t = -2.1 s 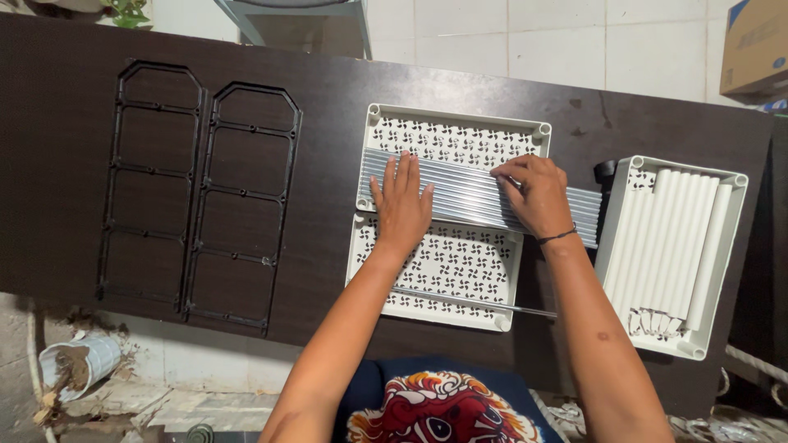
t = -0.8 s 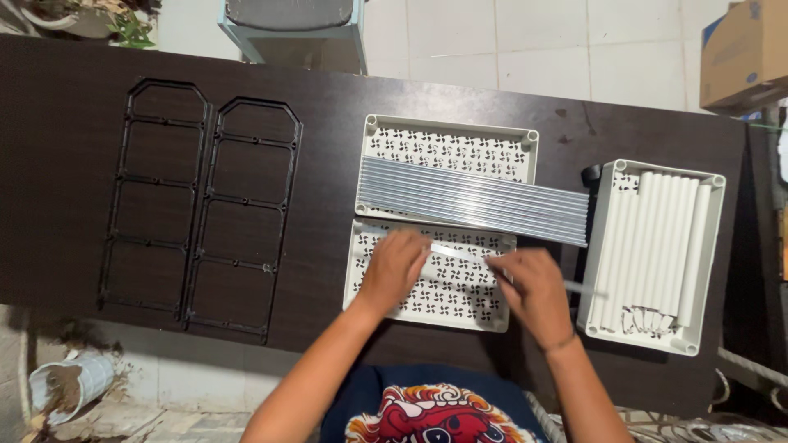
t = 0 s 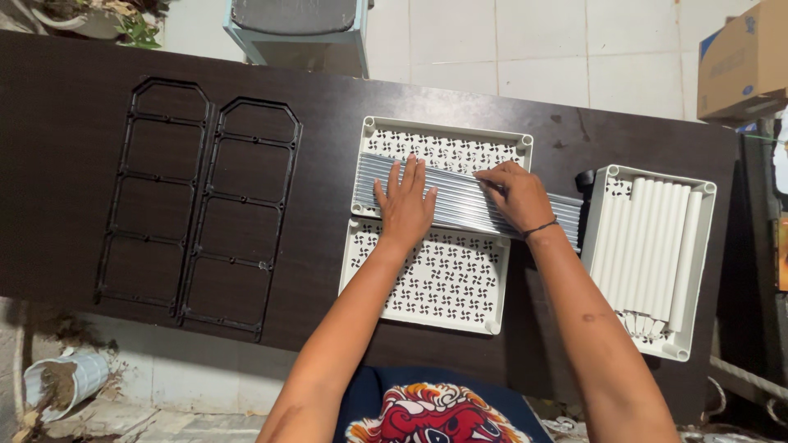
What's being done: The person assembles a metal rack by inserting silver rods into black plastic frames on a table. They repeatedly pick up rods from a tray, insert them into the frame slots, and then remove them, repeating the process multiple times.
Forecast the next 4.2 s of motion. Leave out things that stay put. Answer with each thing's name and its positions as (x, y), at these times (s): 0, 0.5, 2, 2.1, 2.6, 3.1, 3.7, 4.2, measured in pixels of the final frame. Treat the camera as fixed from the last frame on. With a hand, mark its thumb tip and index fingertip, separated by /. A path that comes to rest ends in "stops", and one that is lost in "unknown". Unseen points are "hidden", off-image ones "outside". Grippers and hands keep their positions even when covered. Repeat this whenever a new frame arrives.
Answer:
white perforated plastic tray: (425, 276) (425, 276) (425, 276) (425, 276) (425, 276) (425, 276) (408, 266) (405, 270)
left hand: (434, 191)/(421, 163) (427, 302)/(424, 300) outside outside/(374, 441) (320, 439)/(335, 429) (325, 424)/(330, 415) (345, 339)/(355, 309) (331, 338)/(341, 310)
right hand: (484, 186)/(477, 175) (487, 259)/(484, 242) (435, 432)/(429, 422) (425, 428)/(419, 417) (367, 410)/(367, 403) (358, 398)/(356, 391) (397, 356)/(408, 327) (397, 361)/(406, 330)

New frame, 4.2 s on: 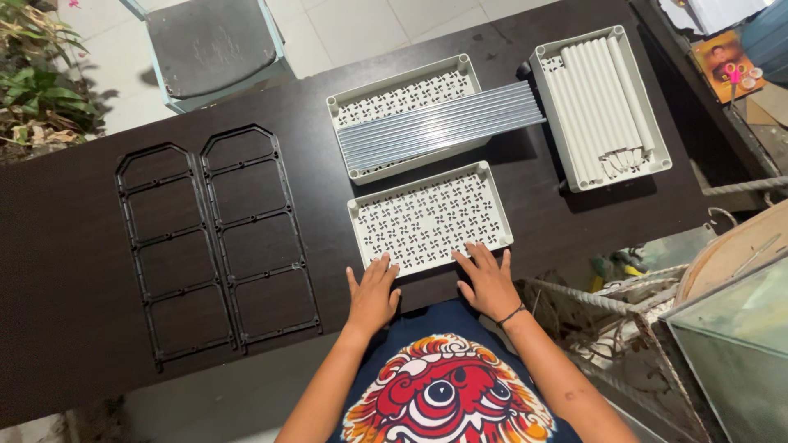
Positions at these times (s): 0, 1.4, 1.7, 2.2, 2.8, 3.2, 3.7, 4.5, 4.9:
white perforated plastic tray: (430, 221) (427, 235) (426, 237) (424, 240) (470, 233) (477, 231) (470, 231) (474, 222) (475, 233)
left hand: (397, 294)/(395, 266) (391, 312)/(391, 285) (391, 314)/(393, 283) (401, 312)/(406, 277) (457, 284)/(451, 286) (467, 270)/(463, 274) (477, 272)/(479, 282) (471, 180)/(456, 167) (484, 121)/(480, 117)
right hand: (461, 284)/(456, 253) (463, 308)/(454, 275) (463, 310)/(455, 276) (491, 288)/(483, 268) (558, 252)/(555, 235) (557, 215)/(583, 168) (504, 181)/(523, 121) (488, 179)/(493, 124) (518, 179)/(505, 140)

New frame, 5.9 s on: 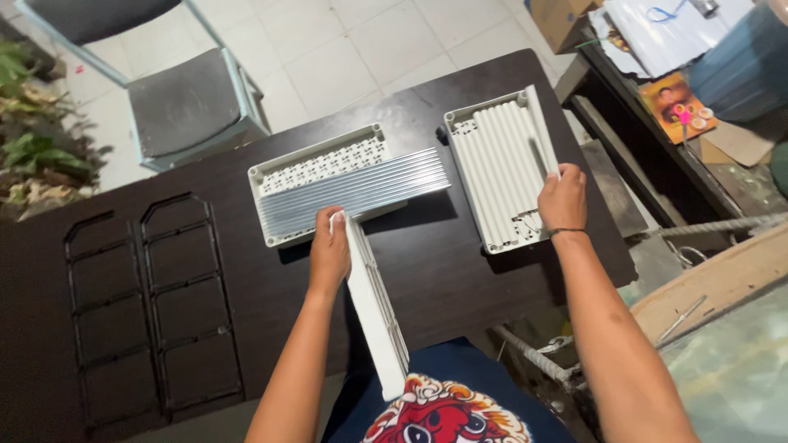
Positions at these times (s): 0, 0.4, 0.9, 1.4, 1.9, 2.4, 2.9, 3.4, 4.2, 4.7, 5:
white perforated plastic tray: (374, 305) (365, 300) (359, 303) stops
white plastic tube: (543, 141) (426, 198) (409, 208) (398, 196) (401, 202) (413, 203) (412, 208) (410, 199) (409, 201) (412, 202) (416, 203)
right hand: (551, 171)/(562, 164) (455, 212)/(458, 209) (418, 210)/(417, 202) (412, 196)/(412, 188) (411, 202)/(413, 195) (374, 222)/(376, 207) (358, 216)/(371, 217) (346, 211)/(359, 216) (342, 211)/(355, 215) (357, 214)/(370, 214) (357, 212)/(370, 215)

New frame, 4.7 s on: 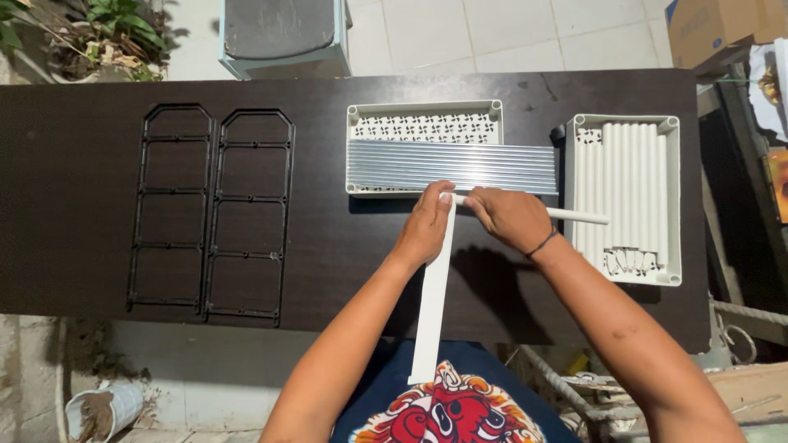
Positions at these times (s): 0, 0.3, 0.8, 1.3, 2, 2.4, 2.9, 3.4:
white perforated plastic tray: (433, 288) (435, 291) (440, 288) (435, 289) (443, 302) (432, 301) (427, 295) (424, 296)
white plastic tube: hidden hidden hidden hidden (618, 217) (618, 217) (591, 203) (652, 215)
left hand: (446, 195)/(450, 185) (447, 196)/(451, 187) (444, 192)/(447, 185) (446, 194)/(447, 187) (439, 240)/(416, 219) (429, 365)/(431, 365) (420, 349)/(421, 357) (413, 348)/(409, 355)
right hand: (467, 203)/(476, 205) (465, 199)/(472, 205) (455, 196)/(454, 195) (465, 202)/(477, 203) (468, 210)/(476, 206) (647, 245)/(643, 241) (589, 254)/(602, 252) (631, 260)/(630, 254)

